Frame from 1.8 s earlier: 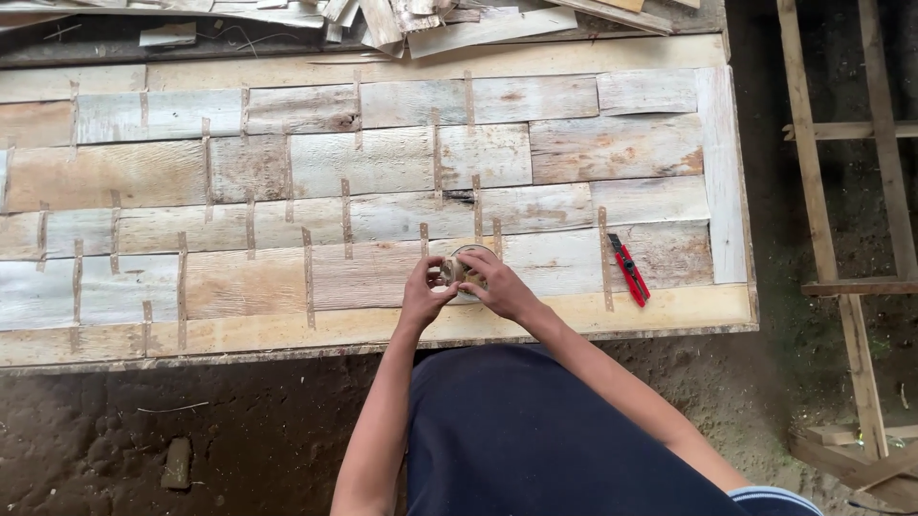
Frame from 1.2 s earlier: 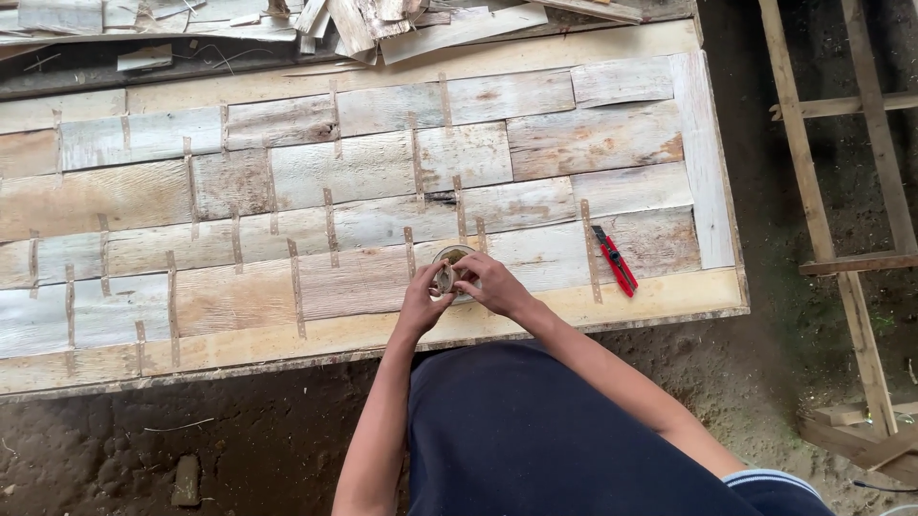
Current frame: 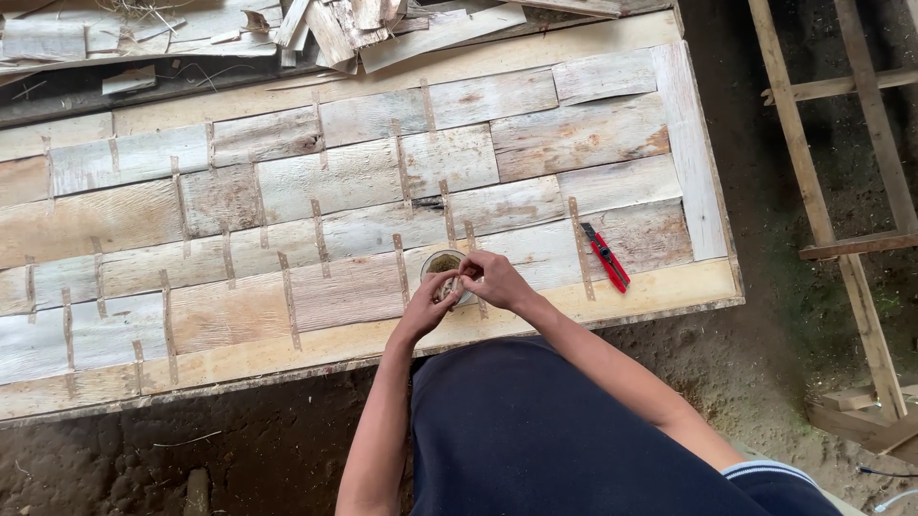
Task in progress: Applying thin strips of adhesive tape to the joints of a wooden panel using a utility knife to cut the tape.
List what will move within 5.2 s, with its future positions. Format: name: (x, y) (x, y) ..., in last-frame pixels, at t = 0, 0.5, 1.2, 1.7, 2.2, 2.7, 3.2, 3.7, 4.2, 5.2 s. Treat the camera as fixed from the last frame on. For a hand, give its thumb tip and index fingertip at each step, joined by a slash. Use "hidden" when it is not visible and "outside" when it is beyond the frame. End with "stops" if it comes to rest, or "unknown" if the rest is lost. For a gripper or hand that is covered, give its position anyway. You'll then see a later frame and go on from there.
small roll of brown tape: (446, 290) (445, 293) (443, 300) (440, 300) (439, 297) (440, 297) (440, 298) (441, 291) (442, 285) (388, 291)
perforated brown tape strip: hidden (460, 279) (461, 280) (466, 275) (465, 278) (471, 276) (467, 277) (470, 267) (465, 260) (476, 266)
left hand: (460, 293)/(462, 272) (455, 286)/(465, 281) (456, 289)/(465, 288) (454, 293)/(458, 295) (451, 292)/(454, 290) (455, 290)/(458, 291) (452, 294)/(457, 289) (453, 285)/(462, 283) (445, 282)/(455, 278) (403, 295)/(397, 280)
right hand: (461, 280)/(460, 274) (466, 270)/(464, 263) (473, 266)/(471, 260) (482, 254)/(482, 249) (478, 256)/(485, 234) (453, 291)/(461, 257) (453, 296)/(454, 269) (454, 289)/(454, 269) (450, 284)/(453, 266) (473, 265)/(479, 260)

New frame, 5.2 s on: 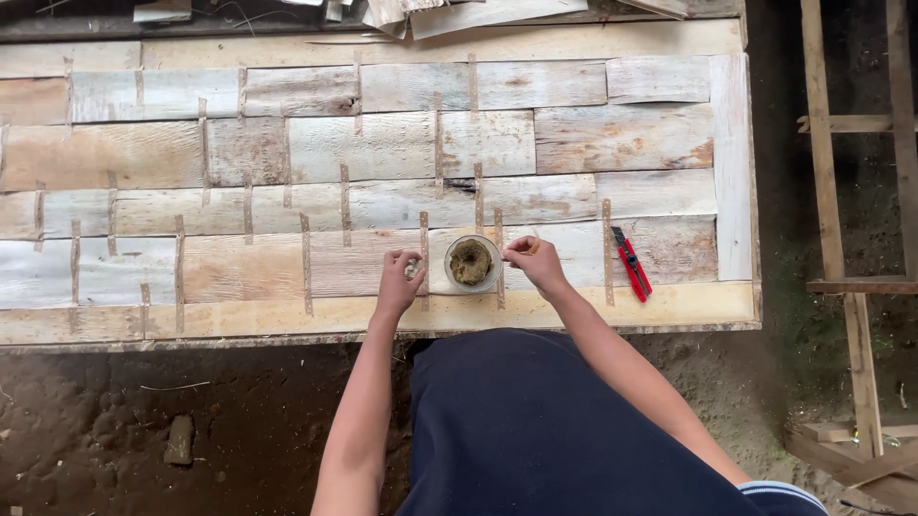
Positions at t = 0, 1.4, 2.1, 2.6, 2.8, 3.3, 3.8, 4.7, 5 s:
perforated brown tape strip: (506, 255) (462, 261) (474, 265) (472, 262) (473, 261) (474, 259) (478, 261) (491, 276) (501, 281)
left hand: (425, 273)/(421, 258) (451, 263)/(447, 239) (469, 302)/(478, 271) (470, 305)/(478, 265) stops
right hand: (503, 254)/(510, 250) (478, 269)/(475, 264) (483, 267)/(480, 265) (478, 274)/(479, 279) (482, 273)/(477, 280) (483, 272)/(481, 279) (485, 272)/(484, 281) (505, 284)/(507, 288) (521, 291)/(522, 295)

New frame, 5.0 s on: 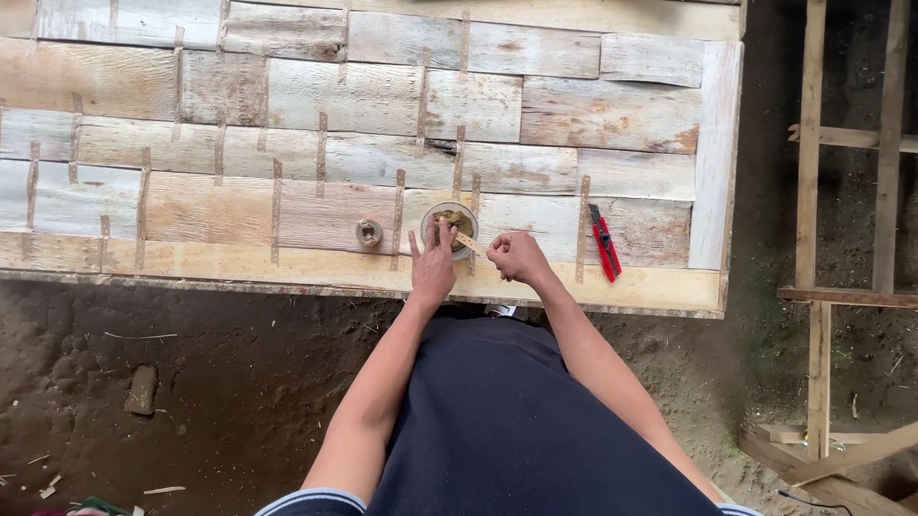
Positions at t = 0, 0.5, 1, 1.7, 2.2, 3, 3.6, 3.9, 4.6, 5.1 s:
perforated brown tape strip: (470, 244) (536, 258) (547, 258) (544, 234) (532, 231) (528, 240) (574, 218) (585, 202) (579, 177) (576, 174)
left hand: (440, 267)/(449, 220) (489, 249)/(502, 234) (542, 261)/(547, 247) (545, 243)/(538, 216) (517, 245)/(527, 211) (512, 261)/(518, 233) (555, 251)/(541, 219) (576, 242)/(558, 217) (575, 209)/(560, 203) (578, 204)/(563, 202)
right hand: (489, 254)/(490, 259) (544, 253)/(545, 261) (554, 256)/(558, 264) (553, 239)/(552, 234) (541, 236)/(538, 229) (545, 237)/(545, 234) (599, 197)/(598, 193) (604, 177)/(602, 175) (581, 152)/(581, 148) (580, 148)/(579, 144)

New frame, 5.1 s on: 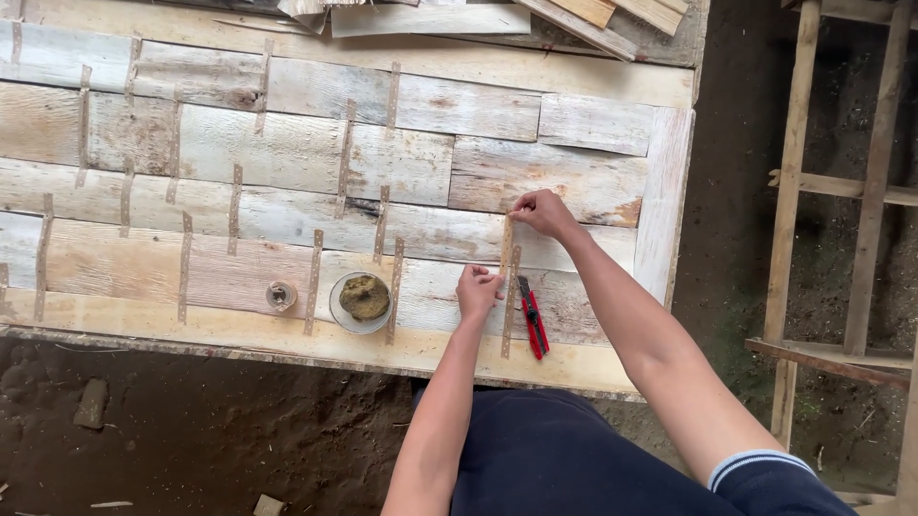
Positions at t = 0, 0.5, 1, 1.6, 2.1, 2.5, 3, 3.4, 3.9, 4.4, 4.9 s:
left hand: (503, 280)/(488, 275) (501, 278)/(488, 274) (504, 275)/(488, 273) (500, 275)/(505, 257) (489, 281)/(505, 254) (495, 278)/(509, 249) (495, 269)/(509, 242) (497, 272)/(509, 245) (502, 272)/(513, 249) (501, 272)/(513, 248) (498, 274)/(510, 241)

